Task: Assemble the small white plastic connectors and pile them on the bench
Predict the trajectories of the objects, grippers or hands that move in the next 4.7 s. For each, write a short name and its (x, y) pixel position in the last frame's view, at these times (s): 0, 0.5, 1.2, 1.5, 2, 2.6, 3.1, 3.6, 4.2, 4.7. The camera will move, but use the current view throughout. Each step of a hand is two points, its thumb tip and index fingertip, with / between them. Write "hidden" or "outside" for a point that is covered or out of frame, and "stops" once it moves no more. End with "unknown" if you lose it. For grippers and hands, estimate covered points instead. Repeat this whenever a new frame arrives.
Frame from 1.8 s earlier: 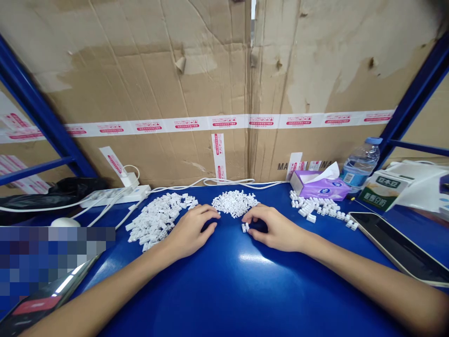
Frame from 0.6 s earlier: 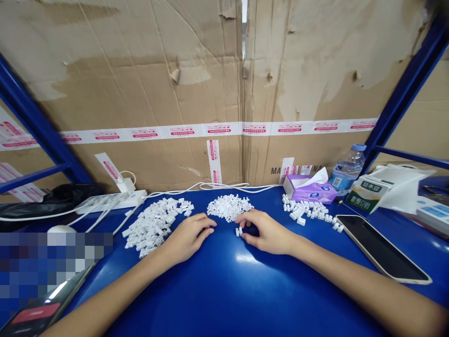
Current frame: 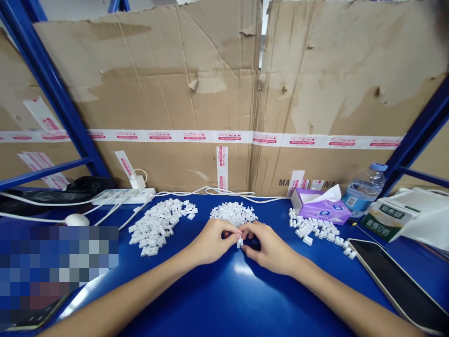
left hand: (240, 235)/(246, 243) (235, 240)/(240, 246) (235, 241)/(241, 246) (234, 241)/(240, 247) (235, 243)/(241, 249) (233, 239)/(239, 241) (235, 250)/(233, 239) (234, 257)/(233, 235) (238, 262)/(234, 235) (237, 265)/(235, 237)
right hand: (247, 249)/(236, 238) (245, 248)/(237, 230) (244, 251)/(234, 232) (244, 251)/(233, 232) (243, 252)/(234, 232) (244, 247)/(237, 230) (244, 246)/(240, 237) (245, 253)/(241, 236) (245, 271)/(244, 232) (246, 271)/(242, 234)

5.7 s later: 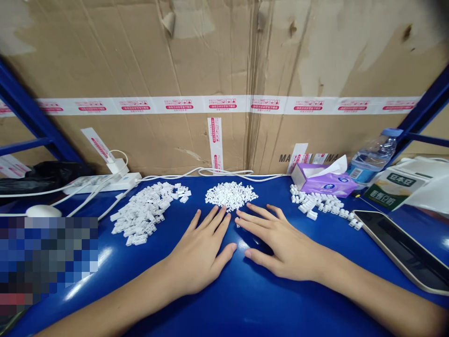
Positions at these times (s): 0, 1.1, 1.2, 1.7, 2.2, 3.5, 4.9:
white plastic connector housing: hidden hidden hidden hidden hidden (206, 226) (223, 229)
left hand: (236, 245)/(234, 216) (237, 246)/(233, 215) (237, 245)/(233, 216) (237, 245)/(233, 216) (202, 210)/(203, 204) (206, 222)/(205, 226) (226, 233)/(221, 231)
right hand: (246, 255)/(231, 221) (283, 203)/(288, 195) (280, 204)/(280, 192) (258, 230)/(250, 215) (261, 225)/(253, 218) (263, 226)/(256, 221) (247, 209)/(244, 210)

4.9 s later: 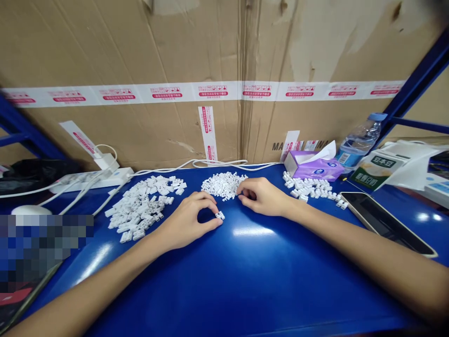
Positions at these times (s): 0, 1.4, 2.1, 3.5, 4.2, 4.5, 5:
white plastic connector housing: (220, 216) (224, 216) (224, 216) (230, 225) stops
tiny white plastic insert: hidden hidden (239, 202) (232, 221) stops
left hand: (223, 220)/(218, 218) (224, 220)/(222, 218) (224, 220)/(223, 219) (230, 229)/(231, 228) stops
right hand: (243, 197)/(239, 198) (243, 204)/(239, 205) (245, 204)/(237, 204) (231, 218)/(227, 222) (233, 219)/(230, 228) (234, 236)/(233, 228) (234, 229)/(233, 232)

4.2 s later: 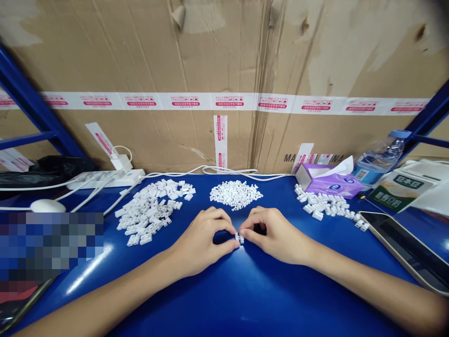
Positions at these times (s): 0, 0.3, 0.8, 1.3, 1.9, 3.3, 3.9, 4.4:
white plastic connector housing: (239, 239) (239, 237) (238, 237) (238, 237) (240, 234) (245, 225) stops
left hand: (240, 242)/(239, 241) (239, 242)/(239, 242) (239, 242)/(239, 240) (238, 241)/(239, 243) (236, 237)/(238, 237) (224, 212)/(230, 209) (231, 210)/(233, 214) (230, 210)/(234, 213)
right hand: (243, 231)/(240, 240) (244, 251)/(243, 242) (244, 242)/(244, 246) (245, 244)/(240, 244) (248, 240)/(243, 228) (248, 232)/(248, 226) stops

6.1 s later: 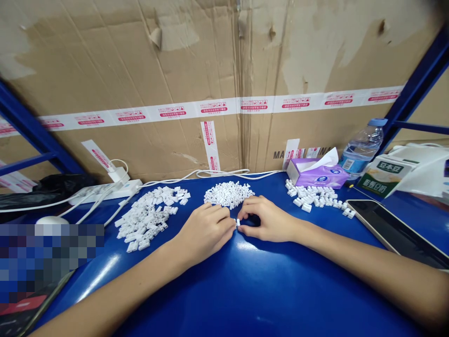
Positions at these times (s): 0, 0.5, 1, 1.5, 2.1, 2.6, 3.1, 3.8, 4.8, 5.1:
white plastic connector housing: (237, 223) (236, 226) (234, 227) (233, 227) (234, 223) (234, 223) (235, 221) (235, 221) (234, 221) (274, 207)
left hand: (234, 224)/(230, 229) (230, 222)/(232, 231) (230, 226)/(233, 232) (231, 227)/(231, 233) (225, 232)/(223, 213) (230, 233)/(224, 212) stops
right hand: (241, 229)/(240, 224) (240, 232)/(237, 227) (239, 233)/(234, 228) (238, 233)/(233, 228) (238, 226)/(237, 220) (240, 226)/(235, 223) (238, 225)/(237, 221) (239, 245)/(238, 212) (235, 224)/(234, 222) (278, 207)/(274, 209)

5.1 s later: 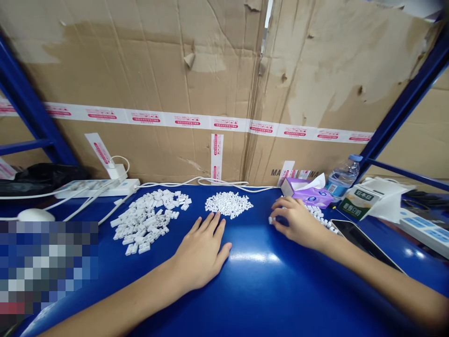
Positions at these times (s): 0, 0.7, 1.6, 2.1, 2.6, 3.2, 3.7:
white plastic connector housing: hidden hidden (205, 214) (218, 223) (231, 238) stops
left hand: (230, 243)/(226, 221) (193, 213)/(195, 209) (198, 215)/(208, 215) (215, 225)/(223, 227) (226, 238)/(238, 234) (230, 240)/(232, 238) (230, 240)/(232, 238)
right hand: (275, 220)/(271, 222) (252, 216)/(252, 219) (249, 210)/(248, 214) (248, 213)/(247, 216) (252, 210)/(243, 200) (253, 207)/(248, 205) (255, 209)/(254, 212)

